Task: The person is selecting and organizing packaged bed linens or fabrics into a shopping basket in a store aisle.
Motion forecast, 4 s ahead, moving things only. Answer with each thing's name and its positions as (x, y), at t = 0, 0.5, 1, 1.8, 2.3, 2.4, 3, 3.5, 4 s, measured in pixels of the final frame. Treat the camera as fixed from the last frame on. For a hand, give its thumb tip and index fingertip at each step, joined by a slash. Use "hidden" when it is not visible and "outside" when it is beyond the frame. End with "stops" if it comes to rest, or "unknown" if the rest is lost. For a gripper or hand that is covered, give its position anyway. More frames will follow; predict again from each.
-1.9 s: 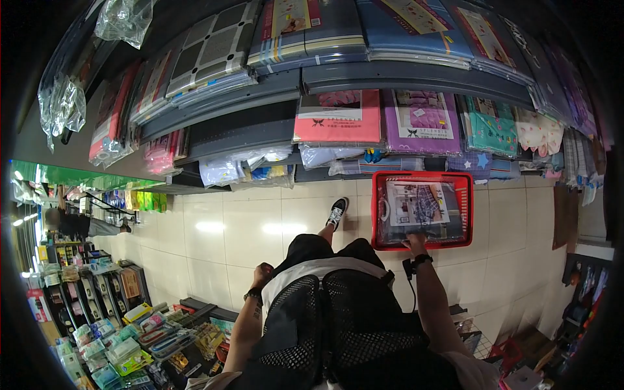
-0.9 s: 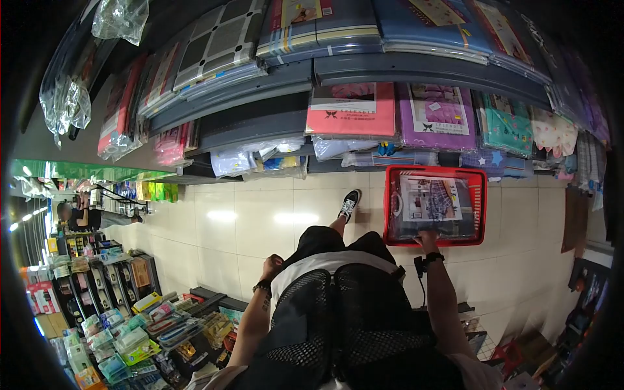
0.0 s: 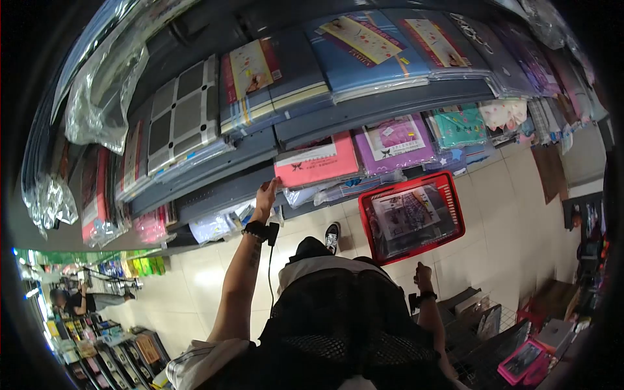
bright pink bedding package: (315, 160) (317, 160) (312, 169) (317, 219) (310, 226) (309, 230) (296, 238) (302, 235) (304, 234)
left hand: (276, 180)/(277, 185) (289, 164)/(285, 166) (289, 181)/(292, 176) (297, 256)/(298, 244) (277, 266)/(276, 249) (273, 266)/(273, 252) (273, 281)/(265, 270) (279, 277)/(270, 277) (281, 276)/(273, 275)
right hand: (418, 263)/(418, 271) (410, 286)/(408, 288) (417, 262)/(413, 260) (364, 230)/(360, 210) (367, 238)/(362, 213) (365, 242)/(359, 221) (358, 259)/(353, 242) (363, 257)/(359, 242) (366, 257)/(361, 240)

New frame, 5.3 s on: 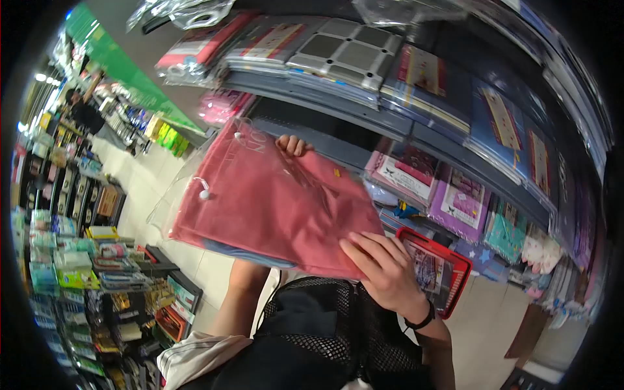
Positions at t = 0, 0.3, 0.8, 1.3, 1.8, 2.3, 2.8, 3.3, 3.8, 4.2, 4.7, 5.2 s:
bright pink bedding package: (278, 205) (287, 203) (297, 204) (302, 208) (359, 204) (459, 280) (458, 309) (420, 280) (430, 280) stops
mauve bedding package with red picture: (404, 168) (404, 168) (404, 168) (404, 168) (404, 168) (404, 168) (404, 168) (404, 168) (404, 168) (404, 168) (409, 177) (421, 179)
left hand: (294, 127)/(302, 123) (262, 135)/(262, 138) (275, 134)/(271, 137) (275, 134)/(274, 140) (325, 171)/(326, 169) (381, 222)/(382, 214) (318, 224)/(308, 220) (314, 225)/(307, 222) (336, 217)/(333, 214) (377, 173)/(375, 164) (387, 164)/(381, 167) (405, 159)/(410, 161)
right hand: (366, 269)/(349, 247) (354, 279)/(345, 271) (362, 285)/(353, 276) (363, 287)/(356, 279) (389, 272)/(410, 240) (449, 326)/(454, 318) (455, 325)/(456, 322) (409, 301)/(412, 301) (418, 298)/(420, 295) (415, 299)/(417, 294) (411, 299)/(413, 302) (415, 296)/(413, 288)

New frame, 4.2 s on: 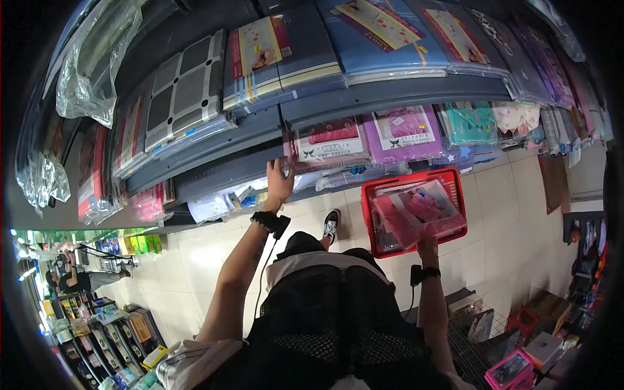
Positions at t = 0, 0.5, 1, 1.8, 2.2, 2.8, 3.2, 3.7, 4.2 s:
mauve bedding package with red picture: (327, 142) (331, 143) (332, 150) (383, 239) (447, 230) (418, 212) stops
dark gray bedding package: hidden hidden hidden (327, 143) (327, 143) (327, 143) (327, 143) (327, 145) (317, 167)
left hand: (294, 167)/(287, 161) (299, 151)/(297, 156) (296, 149)/(304, 145) (321, 234)/(330, 239) (304, 237)/(311, 238) (283, 230)/(290, 229) (294, 173)/(286, 170) (299, 163)/(301, 156) (283, 183)/(288, 177)
right hand: (421, 240)/(420, 233) (417, 243)/(421, 243) (411, 250)/(406, 242) (424, 260)/(418, 251) (459, 235)/(472, 223) (418, 233)/(422, 241) (422, 240)/(420, 243) (418, 276)/(416, 275) (409, 250)/(403, 245)

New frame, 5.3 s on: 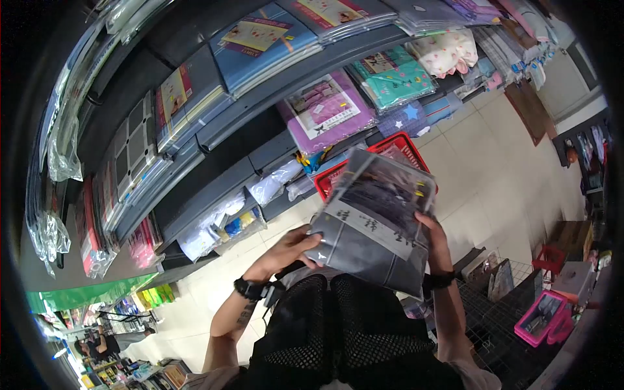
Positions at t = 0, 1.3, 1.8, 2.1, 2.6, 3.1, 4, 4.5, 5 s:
dark gray bedding package: (375, 219) (379, 187) (380, 181) (419, 164) (419, 164) hidden hidden hidden hidden
purple bedding package: (326, 109) (326, 109) (324, 112) (359, 136) (398, 191) (377, 180) (377, 180) (377, 180) hidden
pale pink bedding package: hidden hidden (364, 71) (364, 71) (364, 71) (364, 71) (317, 85) (323, 106) (365, 146)
left hand: (320, 241)/(323, 236) (309, 146)/(302, 148) (298, 135)/(299, 125) (329, 168)/(331, 154) (345, 181)/(348, 176) (304, 166)/(301, 162) (305, 123)/(306, 119) (289, 166)/(296, 155) (311, 190)/(320, 177)
right hand: (419, 217)/(414, 214) (390, 204)/(408, 201) (396, 197)/(418, 188) (415, 178)/(403, 183) (432, 199)/(426, 195) (399, 189)/(402, 185) (413, 237)/(412, 236) (383, 168)/(361, 170) (412, 190)/(409, 184)

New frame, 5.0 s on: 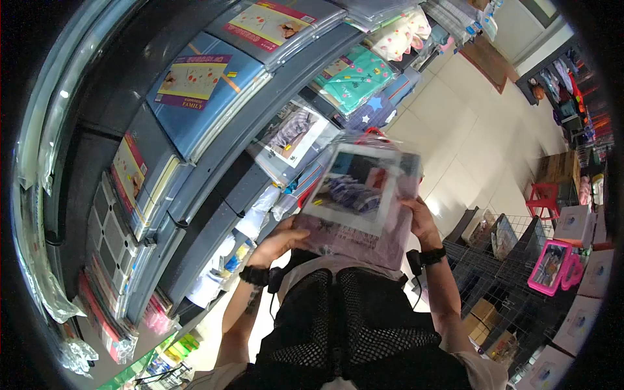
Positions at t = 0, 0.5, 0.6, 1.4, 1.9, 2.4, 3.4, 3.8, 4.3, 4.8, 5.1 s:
pale pink bedding package: (358, 203) (367, 189) (367, 189) (364, 187) (362, 193) (363, 196) (363, 196) (363, 196) (363, 196) hidden hidden
blue-gray bedding package: (293, 138) (293, 138) (293, 138) (293, 138) (293, 138) (293, 138) (283, 144) (294, 172) (328, 204) (376, 202) (369, 195)
left hand: (305, 236)/(308, 217) (288, 228)/(288, 226) (284, 233)/(283, 232) (276, 260)/(276, 259) (284, 205)/(281, 204) (290, 176)/(275, 183) (278, 180)/(277, 172) (297, 212)/(300, 206) (279, 239)/(283, 234) (321, 211)/(317, 200) (305, 219)/(300, 215)
right hand: (403, 200)/(398, 192) (389, 203)/(389, 195) (389, 201)/(389, 194) (369, 214)/(376, 182) (379, 201)/(385, 184) (417, 255)/(424, 266) (412, 251)/(417, 255) (414, 249)/(417, 253) (400, 183)/(374, 193) (420, 198)/(414, 191) (396, 210)/(396, 201)

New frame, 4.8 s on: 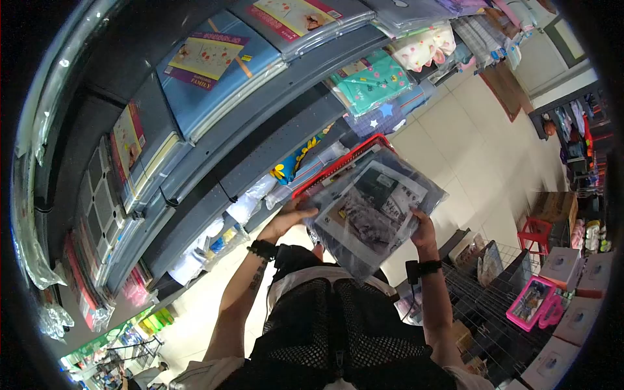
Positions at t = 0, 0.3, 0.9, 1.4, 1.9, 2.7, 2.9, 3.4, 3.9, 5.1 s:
blue-gray bedding package: (371, 210) (364, 200) (362, 197) stops
left hand: (315, 211)/(312, 198) (297, 214)/(293, 210) (317, 226)/(312, 204) (338, 220)/(332, 189) (321, 222)/(318, 204) (293, 235)/(289, 231) (296, 237)/(292, 234) (301, 251)/(297, 259) (330, 278)/(324, 282) (335, 283)/(339, 285)
right hand: (415, 213)/(411, 205) (389, 220)/(391, 211) (403, 205)/(425, 200) (380, 206)/(392, 180) (378, 219)/(378, 189) outside outside (481, 256)/(476, 259) (437, 251)/(438, 255) (396, 97)/(391, 101)

